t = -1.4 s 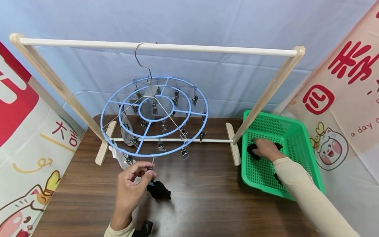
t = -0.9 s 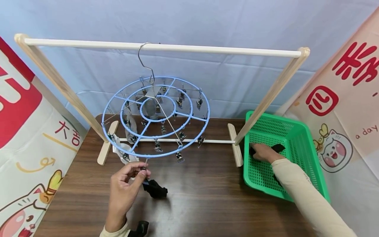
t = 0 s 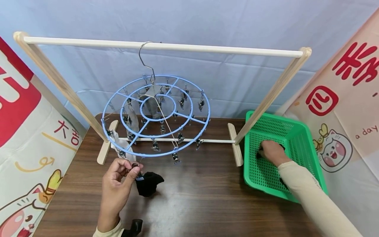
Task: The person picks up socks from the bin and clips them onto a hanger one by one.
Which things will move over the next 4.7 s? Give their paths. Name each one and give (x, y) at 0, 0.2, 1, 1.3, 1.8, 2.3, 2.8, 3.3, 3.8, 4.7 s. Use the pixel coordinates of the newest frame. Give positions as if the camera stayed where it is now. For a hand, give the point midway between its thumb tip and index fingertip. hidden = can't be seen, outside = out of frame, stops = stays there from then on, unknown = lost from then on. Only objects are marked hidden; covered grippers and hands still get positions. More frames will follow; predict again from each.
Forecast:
black sock: (149, 183) (149, 182) (143, 177) (144, 172) (147, 172) (154, 169) (154, 169) (154, 169) (154, 169) hidden
black sock: (262, 151) (263, 152) (260, 152) (259, 156) (260, 155) (259, 157) (251, 162) (239, 167) (224, 172) (209, 171)
left hand: (139, 169) (140, 169) (143, 166) (144, 165) (146, 166) (145, 166) (151, 168) (165, 166) (173, 163) (181, 160)
right hand: (264, 152) (266, 151) (269, 146) (270, 146) (271, 146) (268, 149) (266, 153) (252, 155) (236, 160) (217, 160)

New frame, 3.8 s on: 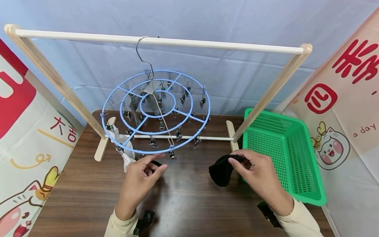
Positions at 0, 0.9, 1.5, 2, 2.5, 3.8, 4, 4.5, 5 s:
black sock: (221, 170) (206, 169) (201, 168) (197, 168) (193, 169) (189, 174) (186, 174) stops
left hand: (171, 161) (178, 158) (180, 158) (180, 158) (175, 156) (177, 157) (178, 158) (179, 159) (181, 160)
right hand: (234, 158) (215, 158) (208, 157) (205, 157) (201, 158) (193, 165) (190, 166) (187, 167) (191, 168)

